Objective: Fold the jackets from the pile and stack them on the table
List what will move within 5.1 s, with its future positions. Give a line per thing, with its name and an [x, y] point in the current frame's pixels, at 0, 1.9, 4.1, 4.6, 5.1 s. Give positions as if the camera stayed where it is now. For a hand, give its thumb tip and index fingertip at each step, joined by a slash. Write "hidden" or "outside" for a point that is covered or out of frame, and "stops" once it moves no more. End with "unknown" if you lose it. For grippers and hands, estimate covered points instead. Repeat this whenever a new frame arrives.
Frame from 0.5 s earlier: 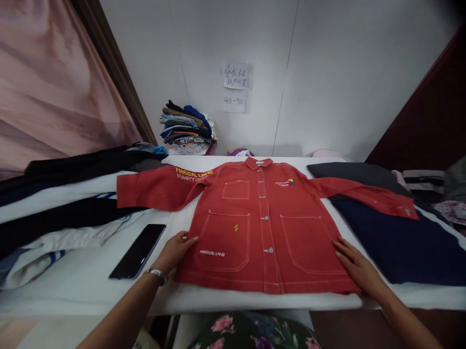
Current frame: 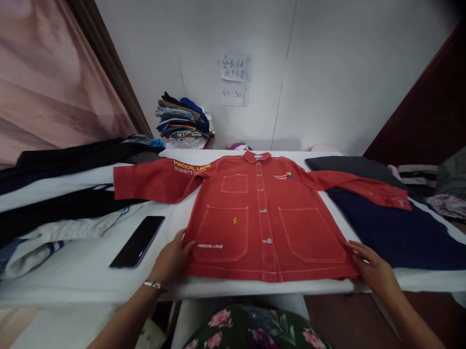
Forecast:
left hand: [193, 239]/[188, 230] [206, 182]/[198, 185] unknown
right hand: [351, 253]/[343, 246] [252, 218]/[250, 206] unknown

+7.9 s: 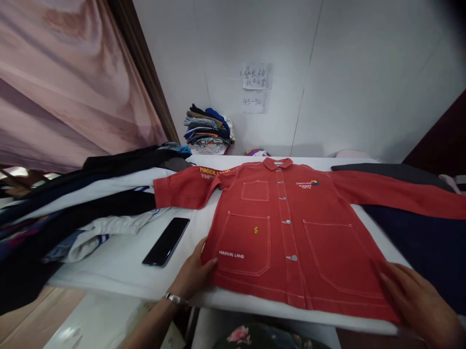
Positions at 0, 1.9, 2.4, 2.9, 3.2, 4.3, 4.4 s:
red button-up jacket: [286, 221] [277, 217] [277, 216] [283, 214] [290, 211] [291, 217] [292, 217]
left hand: [214, 254]/[207, 235] [262, 214]/[257, 201] [263, 214]/[257, 201] [263, 214]/[257, 201] [287, 207]/[281, 194] [305, 104]/[311, 118] [306, 95]/[312, 110]

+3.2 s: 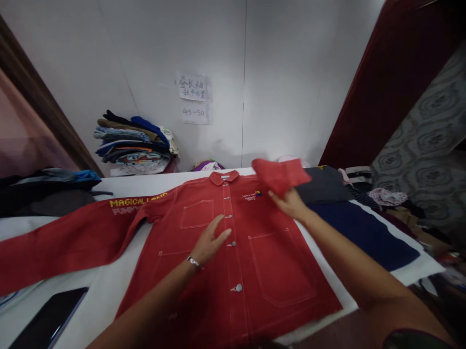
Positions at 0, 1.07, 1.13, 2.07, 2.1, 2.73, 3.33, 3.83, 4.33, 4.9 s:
red button-up jacket: [231, 238] [232, 246] [232, 246] [213, 249] [212, 249] [207, 253] [217, 253] [216, 252] [211, 254] [211, 254]
left hand: [229, 233]/[224, 217] [227, 129]/[238, 140] [227, 121]/[237, 133] [156, 145]/[161, 148] [156, 145]/[160, 148] [245, 212]/[251, 210] [235, 287]/[248, 286] [241, 338]/[268, 299] outside/[266, 342] outside/[260, 345]
right hand: [269, 195]/[266, 190] [309, 262]/[308, 249] [308, 262]/[305, 253] [236, 282]/[227, 269] [238, 277]/[229, 265] [266, 228]/[256, 227] [260, 248]/[256, 226] [250, 262]/[247, 241] [241, 275]/[239, 253] [257, 266]/[253, 251]

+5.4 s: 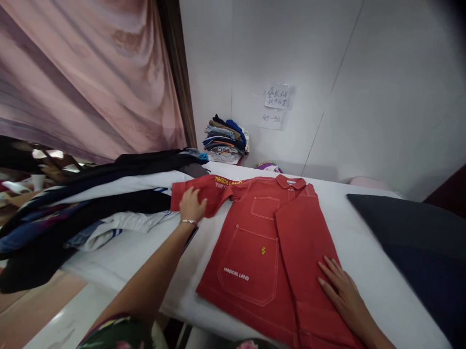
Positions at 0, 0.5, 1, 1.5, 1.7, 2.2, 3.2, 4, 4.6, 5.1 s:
red button-up jacket: [275, 242] [276, 240] [274, 241] [274, 243] [275, 245] [275, 248] [294, 247] [295, 244] [296, 245] [300, 247]
left hand: [206, 199]/[203, 191] [186, 193]/[178, 188] [189, 141]/[183, 136] [263, 159]/[266, 151] [292, 187]/[293, 178] [235, 226]/[233, 213] [290, 255]/[292, 246] [270, 209]/[278, 219] [272, 236]/[269, 238] [277, 246]/[271, 239]
right hand: [320, 281]/[316, 263] [320, 281]/[316, 263] [321, 281]/[315, 263] [297, 223]/[299, 204] [282, 199]/[284, 184] [290, 186]/[292, 180] [358, 141]/[357, 131] [291, 267]/[269, 252] [286, 298]/[271, 269] [334, 259]/[331, 244]

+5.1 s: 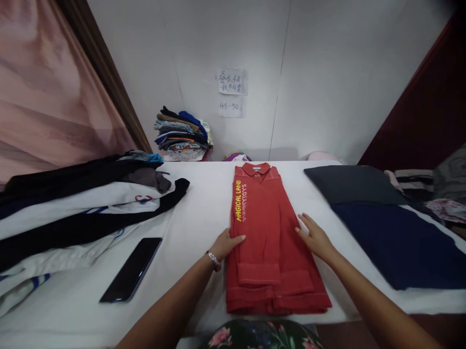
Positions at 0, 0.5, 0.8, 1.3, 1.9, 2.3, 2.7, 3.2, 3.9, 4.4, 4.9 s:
red button-up jacket: [265, 231] [259, 236] [220, 237] [225, 218] [241, 218] [256, 216] [255, 222] [256, 229] [256, 229] [256, 229] [249, 230]
left hand: [247, 235]/[242, 229] [234, 239]/[237, 219] [188, 231]/[198, 217] [182, 233]/[193, 224] [200, 210]/[205, 206] [218, 207]/[222, 196] [224, 216]/[224, 206] [227, 216]/[225, 207] [224, 214]/[219, 210] [200, 214]/[191, 209] [191, 206]/[186, 202]
right hand: [296, 231]/[293, 218] [285, 236]/[283, 228] [251, 256]/[250, 242] [273, 181]/[274, 182] [319, 215]/[321, 211] [344, 220]/[343, 211] [289, 196]/[291, 189] [292, 197]/[294, 193] [265, 214]/[264, 205] [263, 213]/[263, 205] [276, 194]/[275, 193]

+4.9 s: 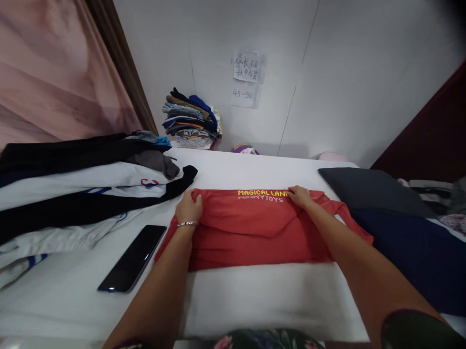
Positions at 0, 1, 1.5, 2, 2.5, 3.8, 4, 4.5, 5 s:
red button-up jacket: [261, 227] [255, 226] [255, 222] [259, 224] [259, 221] [280, 243] stops
left hand: [199, 195]/[193, 190] [223, 205]/[218, 196] [229, 209]/[226, 201] [206, 261]/[214, 242] [197, 252]/[214, 235] [187, 274]/[207, 249] [197, 257]/[206, 238] [220, 231]/[213, 216] [223, 207]/[215, 196]
right hand: [288, 191]/[287, 190] [277, 200]/[276, 195] [342, 227]/[337, 225] [346, 245]/[335, 233] [376, 246]/[377, 239] unknown

